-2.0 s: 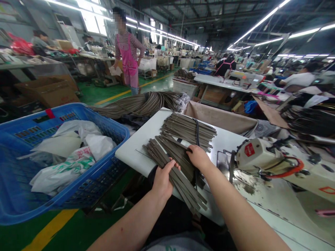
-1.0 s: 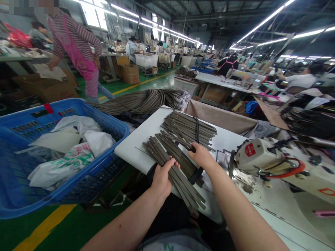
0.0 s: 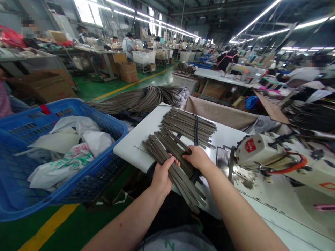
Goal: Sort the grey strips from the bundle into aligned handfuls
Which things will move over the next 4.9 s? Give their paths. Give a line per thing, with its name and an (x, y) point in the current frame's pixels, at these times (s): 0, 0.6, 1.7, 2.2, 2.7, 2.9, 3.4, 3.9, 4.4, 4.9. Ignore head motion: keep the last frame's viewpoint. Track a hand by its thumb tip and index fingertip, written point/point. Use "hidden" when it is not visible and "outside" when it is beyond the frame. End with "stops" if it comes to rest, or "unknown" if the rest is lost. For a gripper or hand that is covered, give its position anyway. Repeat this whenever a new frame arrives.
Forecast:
right hand: (184, 156)/(187, 155) (187, 153)/(188, 153) (185, 155)/(186, 156) (187, 151)/(190, 156) (184, 157)/(186, 156) (183, 158)/(185, 158) (185, 155)/(188, 155) (181, 163)/(183, 161) (183, 160)/(186, 158) (183, 161)/(185, 159)

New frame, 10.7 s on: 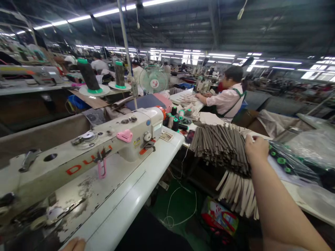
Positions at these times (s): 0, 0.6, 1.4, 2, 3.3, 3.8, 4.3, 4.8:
right hand: (248, 134)/(249, 137) (96, 246)/(78, 250) outside unknown

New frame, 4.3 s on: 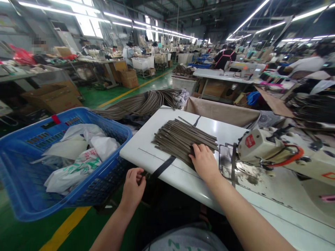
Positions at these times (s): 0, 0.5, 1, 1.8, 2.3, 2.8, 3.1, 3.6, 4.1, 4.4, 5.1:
black tie strap: (167, 163) (196, 123) stops
handful of grey strips: hidden hidden (188, 164) (188, 174) (189, 176) (190, 178) (189, 177) (188, 179) (188, 180) (187, 180) (185, 177)
left hand: (143, 176)/(143, 171) (179, 180)/(180, 175) (184, 166)/(186, 166) (187, 171)/(184, 170) (187, 172)/(185, 170) (185, 172)/(183, 170) (191, 169)/(186, 174) (192, 170)/(186, 171) (191, 171)/(187, 172) (191, 171)/(187, 172) (196, 175)/(191, 178)
right hand: (192, 154)/(193, 146) (193, 155)/(193, 153) (185, 169)/(187, 170) (189, 180)/(188, 179) (191, 179)/(191, 181) (193, 180)/(192, 182) (192, 181)/(191, 181) (193, 183)/(189, 177) (196, 180)/(191, 179) (195, 184)/(190, 175) (194, 185)/(189, 178)

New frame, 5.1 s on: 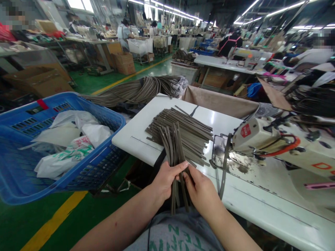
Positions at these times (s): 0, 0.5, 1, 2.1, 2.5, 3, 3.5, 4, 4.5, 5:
handful of grey strips: (177, 165) (161, 162) (154, 162) (167, 167) (164, 166) (170, 167) stops
left hand: (188, 163)/(183, 166) (166, 152)/(165, 157) (164, 152)/(164, 149) (177, 161)/(174, 159) (174, 158)/(171, 157) (181, 162)/(177, 163) (178, 161)/(175, 159) (182, 163)/(178, 161) (183, 164)/(179, 165) (179, 160)/(179, 160)
right hand: (186, 173)/(181, 166) (183, 158)/(185, 147) (186, 152)/(186, 152) (179, 168)/(177, 169) (180, 171)/(178, 168) (182, 168)/(178, 169) (183, 169)/(180, 169) (184, 167)/(179, 169) (182, 170)/(179, 173) (181, 173)/(181, 176)

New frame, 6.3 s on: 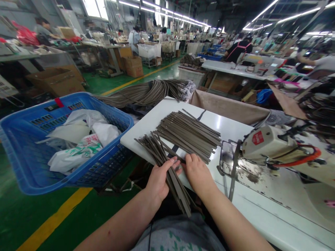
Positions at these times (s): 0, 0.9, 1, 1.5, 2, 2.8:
handful of grey strips: (167, 170) (167, 170) (168, 170) (167, 170) (172, 174) (176, 175)
left hand: (175, 159)/(171, 159) (174, 156)/(170, 158) (173, 155)/(170, 158) (175, 160)/(171, 159) (182, 166)/(178, 167) (183, 166)/(179, 165)
right hand: (186, 162)/(186, 162) (189, 157)/(190, 150) (189, 157)/(189, 154) (185, 160)/(186, 163) (185, 174)/(185, 172) (187, 176)/(187, 171)

